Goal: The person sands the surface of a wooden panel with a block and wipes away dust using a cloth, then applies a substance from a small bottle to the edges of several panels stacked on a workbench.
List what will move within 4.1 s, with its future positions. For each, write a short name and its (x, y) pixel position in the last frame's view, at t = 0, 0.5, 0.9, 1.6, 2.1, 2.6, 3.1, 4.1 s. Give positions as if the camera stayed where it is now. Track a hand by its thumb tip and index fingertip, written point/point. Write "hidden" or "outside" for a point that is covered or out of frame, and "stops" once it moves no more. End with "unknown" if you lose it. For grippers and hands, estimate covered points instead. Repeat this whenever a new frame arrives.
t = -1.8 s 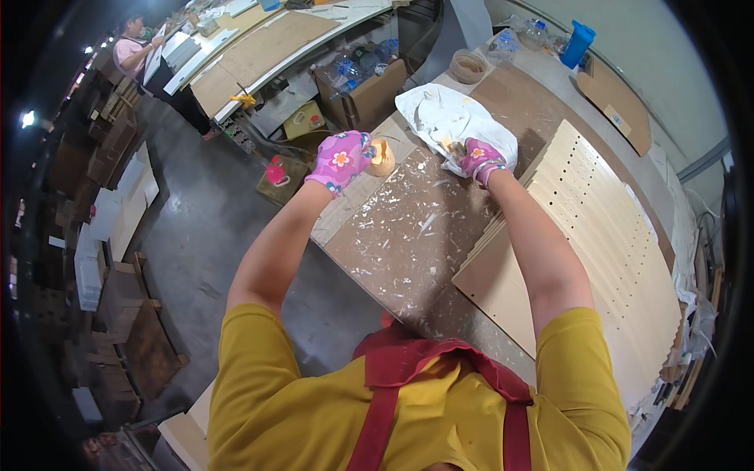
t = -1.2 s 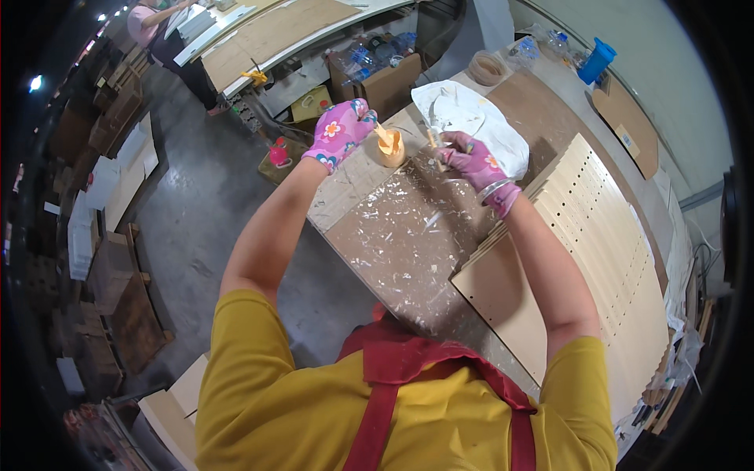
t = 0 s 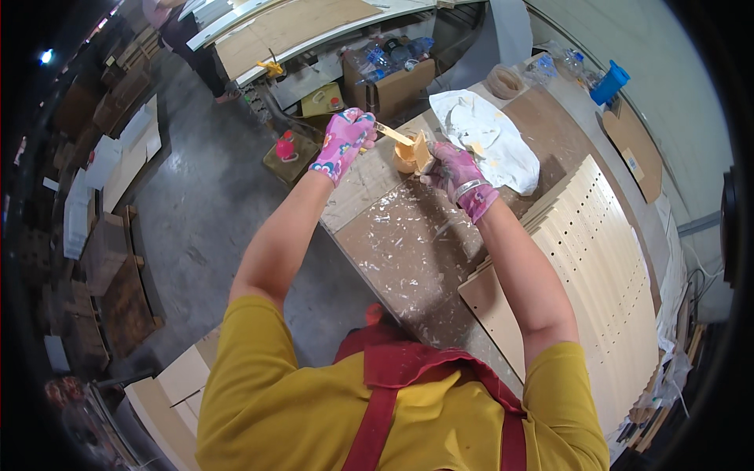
thin flat spatula: (394, 134) (400, 141) (403, 147) (406, 147) (403, 144) (407, 143) (390, 143) (405, 135)
left hand: (373, 111)/(373, 117) (372, 134)/(375, 138) (378, 147)/(378, 153) (378, 149)/(382, 155) (384, 144)/(387, 152) (384, 145)/(388, 151) (372, 135)/(369, 146) (401, 130)/(391, 130)
right hand: (432, 137)/(425, 144) (441, 144)/(427, 143) (440, 145)/(425, 142) (442, 139)/(427, 140) (438, 136)/(425, 135) (442, 139)/(427, 136) (451, 141)/(436, 146) (421, 144)/(427, 142)

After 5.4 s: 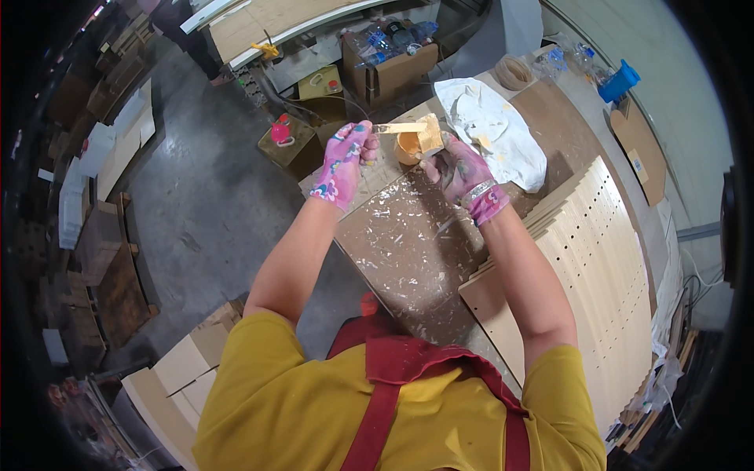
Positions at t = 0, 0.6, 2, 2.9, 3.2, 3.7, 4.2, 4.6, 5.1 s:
small paste-coated applicator block: (430, 134) (428, 135) (431, 108) (429, 140) (412, 115) (533, 196) (538, 242) (568, 306) (569, 248)
thin flat spatula: (399, 127) (402, 136) (407, 140) stops
left hand: (367, 120)/(369, 127) (376, 136)/(377, 142) (400, 131)/(388, 134) (394, 126)/(390, 128) (406, 133)/(403, 132) (415, 114)/(401, 118) (409, 124)/(404, 105) (486, 266)/(496, 227) (511, 278)/(513, 221)
right hand: (445, 134)/(434, 134) (444, 137)/(432, 131) (446, 107)/(436, 102) (446, 136)/(433, 135) (417, 120)/(425, 110) (554, 205)/(527, 193) (555, 256)/(535, 235) (580, 321)/(568, 297) (569, 263)/(584, 249)

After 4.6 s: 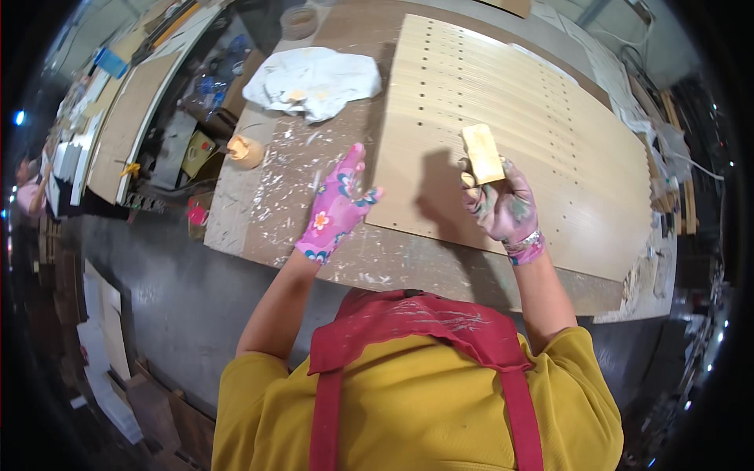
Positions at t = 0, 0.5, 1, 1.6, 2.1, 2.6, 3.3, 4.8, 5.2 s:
small paste-coated applicator block: (483, 154) (430, 107) (391, 101) (540, 138) (580, 168) (607, 192) (487, 121) (597, 193) (616, 202)
left hand: (377, 184)/(359, 147) (418, 174)/(379, 129) (418, 173)/(378, 129) (400, 177)/(371, 136) (386, 171)/(366, 140) (381, 175)/(359, 148) (398, 177)/(370, 141) (335, 167)/(323, 149) (329, 166)/(318, 157)
right hand: (508, 158)/(476, 147) (441, 119)/(446, 95) (401, 120)/(403, 102) (543, 150)/(552, 132) (580, 183)/(587, 167) (605, 205)/(614, 190) (500, 141)/(503, 117) (614, 210)/(619, 196) (618, 219)/(624, 204)

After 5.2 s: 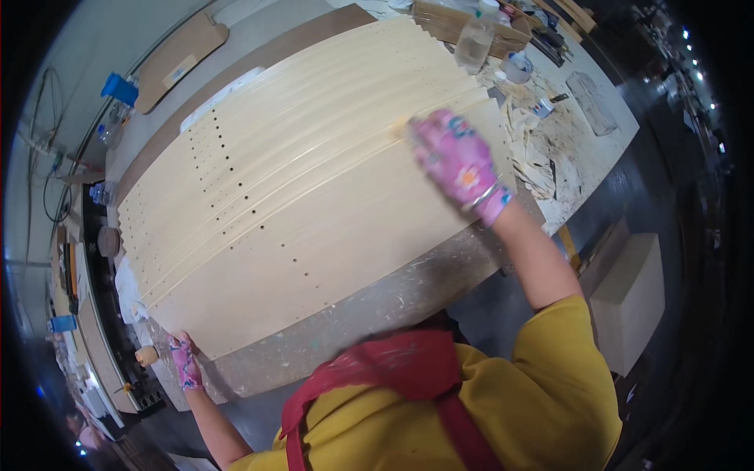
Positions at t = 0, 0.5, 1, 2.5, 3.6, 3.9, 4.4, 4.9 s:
small paste-coated applicator block: (402, 130) (517, 90) (318, 150) (195, 210) (249, 172) (225, 190) (355, 116) (247, 132)
left hand: (181, 329)/(178, 323) (186, 324)/(185, 321) (186, 323)/(182, 319) (196, 320)/(181, 310) (209, 314)/(185, 298) (202, 320)/(183, 305) (199, 323)/(186, 310) (196, 313)/(178, 296)
right hand: (424, 146)/(418, 118) (519, 99)/(522, 81) (336, 158)/(325, 136) (210, 212)/(198, 205) (257, 178)/(252, 161) (237, 201)/(234, 184) (364, 124)/(363, 102) (257, 140)/(249, 114)

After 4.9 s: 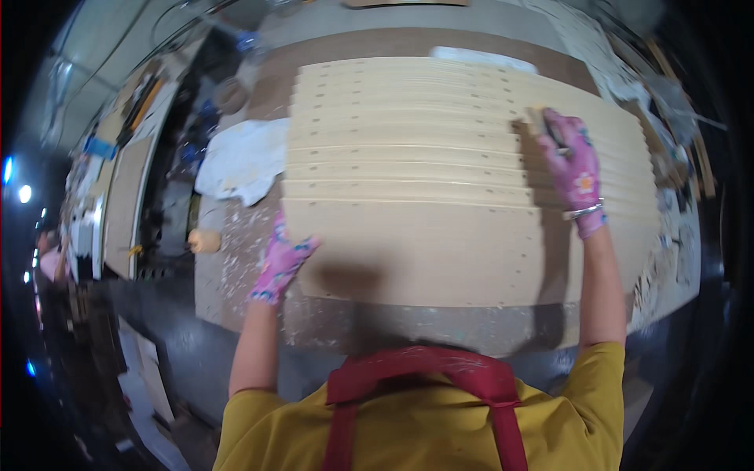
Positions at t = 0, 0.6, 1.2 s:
small paste-coated applicator block: (536, 120) (318, 112) (354, 113)
left hand: (317, 238)/(296, 208) (336, 228)/(303, 188) (325, 232)/(299, 192)
right hand: (543, 135)/(547, 109) (328, 126)/(325, 111) (356, 121)/(365, 120)

